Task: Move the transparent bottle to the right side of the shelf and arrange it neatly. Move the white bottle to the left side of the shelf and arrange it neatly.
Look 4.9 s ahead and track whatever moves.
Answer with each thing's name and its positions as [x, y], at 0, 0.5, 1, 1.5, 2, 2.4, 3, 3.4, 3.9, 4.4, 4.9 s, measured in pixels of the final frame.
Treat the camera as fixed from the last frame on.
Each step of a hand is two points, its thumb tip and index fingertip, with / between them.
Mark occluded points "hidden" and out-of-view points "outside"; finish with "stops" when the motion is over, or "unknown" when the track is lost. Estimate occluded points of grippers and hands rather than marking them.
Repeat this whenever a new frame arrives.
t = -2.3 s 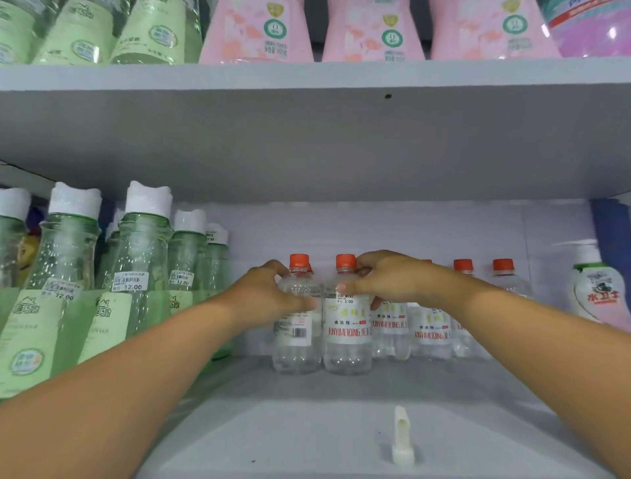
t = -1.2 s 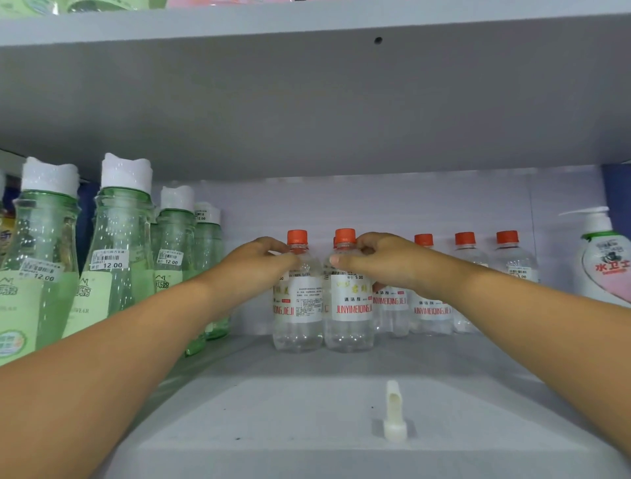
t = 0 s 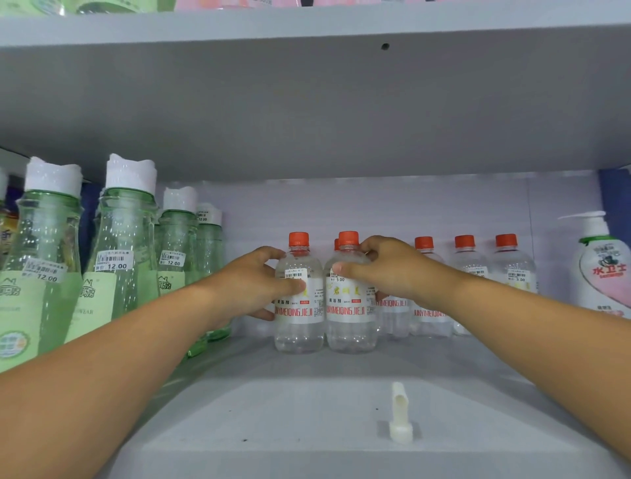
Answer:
white and pink pump bottle: [602, 275] [602, 275] [602, 275] [602, 275] [602, 275] outside [558, 291] [565, 291] outside hidden outside
white and pink pump bottle: hidden hidden hidden hidden [626, 269] [626, 269] [628, 282] outside hidden outside outside
left hand: [305, 286]/[292, 256] [305, 293]/[287, 271] [308, 282]/[294, 266] [304, 267]/[292, 256] [343, 223]/[323, 236] outside/[597, 258] [609, 284]/[562, 264] [614, 290]/[557, 272] unknown
right hand: [333, 263]/[351, 251] [338, 274]/[355, 258] [341, 274]/[350, 265] [345, 261]/[346, 264] [467, 250]/[465, 249] outside outside [623, 291]/[611, 282] unknown

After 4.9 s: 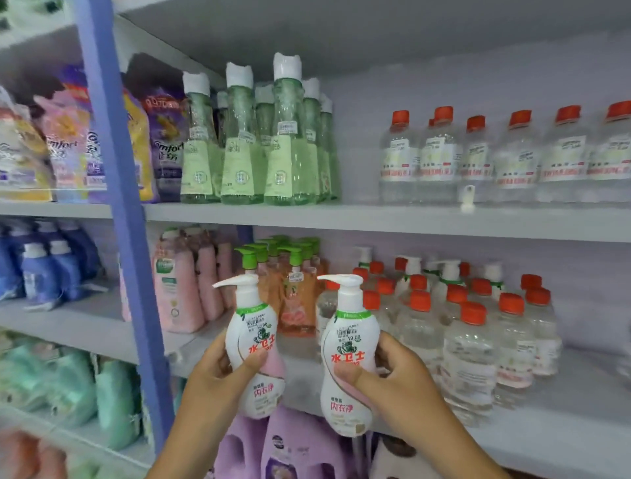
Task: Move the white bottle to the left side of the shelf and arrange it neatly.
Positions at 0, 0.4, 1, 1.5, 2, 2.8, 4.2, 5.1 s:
white and pink pump bottle: [254, 352] [241, 327] [255, 315] [260, 322] stops
white and pink pump bottle: [349, 360] [296, 335] [296, 324] stops
white and pink pump bottle: hidden hidden hidden [129, 261] [129, 261] [110, 268] [451, 411] [626, 364]
white and pink pump bottle: hidden hidden hidden hidden [102, 257] [130, 275] outside outside
left hand: [264, 354]/[253, 323] [254, 333]/[243, 302] [253, 345]/[239, 320] [70, 336]/[60, 329] [77, 271]/[76, 270] [108, 283]/[104, 286] [465, 467]/[457, 421] outside/[627, 363]
right hand: [338, 369]/[344, 344] [280, 340]/[295, 322] [278, 339]/[304, 317] [97, 365]/[141, 335] [64, 277]/[99, 270] [106, 277]/[131, 284] outside outside

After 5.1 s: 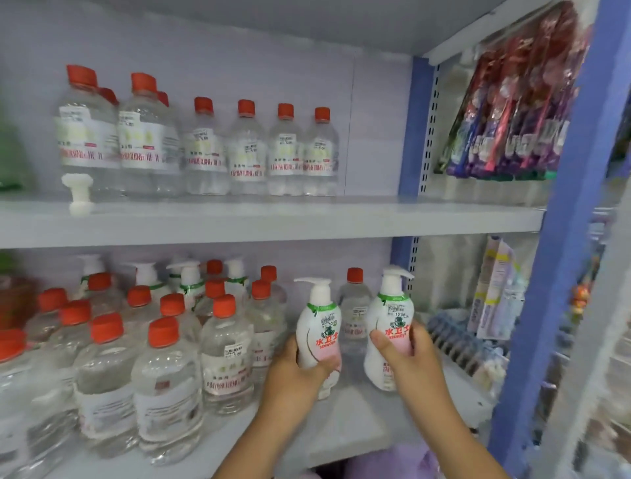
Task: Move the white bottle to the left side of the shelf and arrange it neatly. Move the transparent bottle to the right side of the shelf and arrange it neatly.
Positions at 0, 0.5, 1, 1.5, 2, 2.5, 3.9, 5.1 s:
white and pink pump bottle: [319, 339] [312, 307] stops
white and pink pump bottle: [389, 331] [396, 307] stops
clear bottle with red cap: [265, 331] [265, 331] [275, 335] [284, 339] [315, 367] [305, 394] [202, 148] [204, 153]
clear bottle with red cap: [354, 311] [354, 311] [354, 311] [351, 321] [381, 362] [383, 377] [252, 149] [250, 152]
left hand: [335, 360]/[320, 338] [333, 324]/[316, 320] [290, 277]/[255, 252] [288, 288]/[282, 278] [335, 351]/[303, 313] [351, 440]/[308, 389] [220, 103]/[176, 94] [219, 115]/[207, 99]
right hand: [374, 336]/[386, 321] [380, 312]/[389, 305] [346, 278]/[361, 257] [351, 282]/[347, 270] [375, 325]/[378, 295] [378, 430]/[385, 377] [220, 152]/[246, 158] [234, 117]/[241, 99]

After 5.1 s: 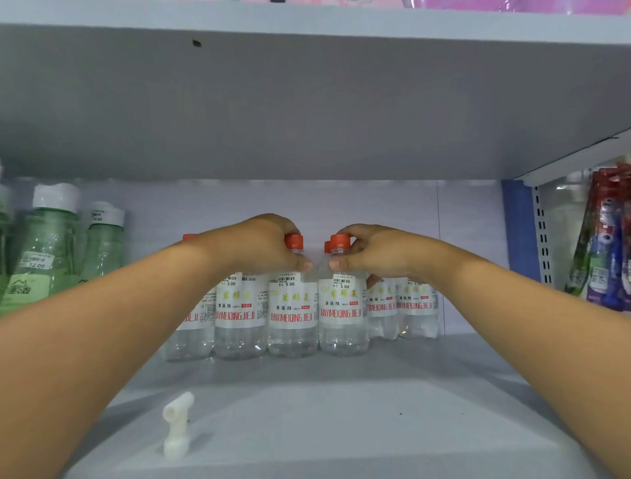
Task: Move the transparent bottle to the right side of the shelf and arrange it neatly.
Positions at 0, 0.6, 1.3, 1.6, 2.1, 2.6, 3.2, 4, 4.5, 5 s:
clear bottle with red cap: [293, 298] [293, 299] [293, 281] stops
clear bottle with red cap: outside outside outside outside outside outside hidden [383, 310] [384, 308] [396, 296]
clear bottle with red cap: outside outside outside outside outside outside hidden [458, 301] [434, 297] [449, 295]
left hand: [313, 264]/[300, 246] [314, 262]/[304, 231] [248, 305]/[223, 272] outside outside outside unknown
right hand: [328, 264]/[331, 242] [330, 265]/[333, 238] [342, 277]/[359, 249] unknown

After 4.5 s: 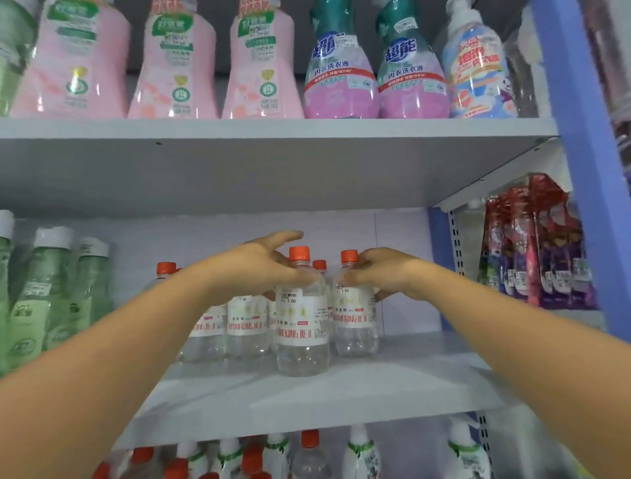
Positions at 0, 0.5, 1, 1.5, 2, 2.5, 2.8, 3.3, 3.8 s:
clear bottle with red cap: [302, 314] [328, 306] [328, 306] [327, 306] [327, 306] [327, 301] stops
clear bottle with red cap: [354, 305] [371, 303] [366, 303] [367, 303] [366, 303] [365, 298] stops
left hand: [321, 270]/[309, 236] [350, 282]/[331, 261] [351, 280]/[328, 255] [343, 278]/[329, 255] [341, 277]/[320, 247] [317, 414]/[281, 358] outside outside outside
right hand: [338, 280]/[345, 276] [362, 283]/[362, 280] [356, 281]/[358, 274] [358, 278]/[359, 278] [357, 278]/[361, 277] [428, 377]/[411, 316] outside outside outside

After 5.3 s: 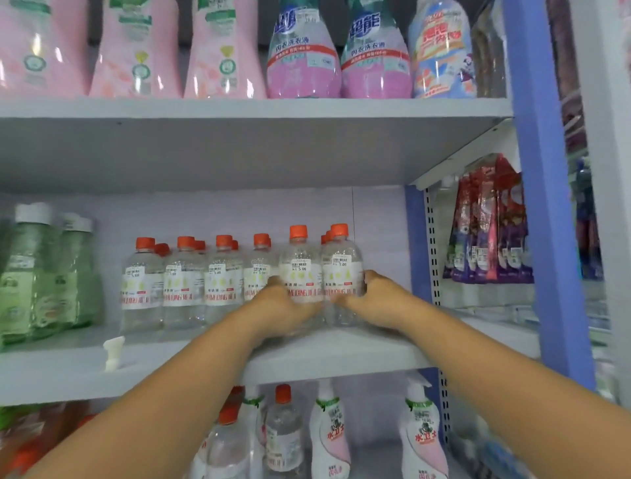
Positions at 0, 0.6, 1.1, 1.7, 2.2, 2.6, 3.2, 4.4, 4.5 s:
clear bottle with red cap: outside outside outside outside outside outside [7, 290] [203, 285] [206, 285]
clear bottle with red cap: [229, 446] [229, 446] [229, 446] [229, 446] [225, 457] outside [212, 281] [253, 282] [253, 282]
left hand: [322, 302]/[290, 290] [315, 306]/[283, 282] [303, 302]/[263, 278] outside outside outside [41, 345]/[46, 294] [212, 293]/[203, 267] [216, 293]/[205, 266]
right hand: [332, 297]/[341, 282] [335, 306]/[347, 288] [340, 302]/[348, 278] outside/[226, 468] outside/[232, 457] outside [144, 305]/[208, 253] [230, 280]/[263, 259] [232, 279]/[263, 252]

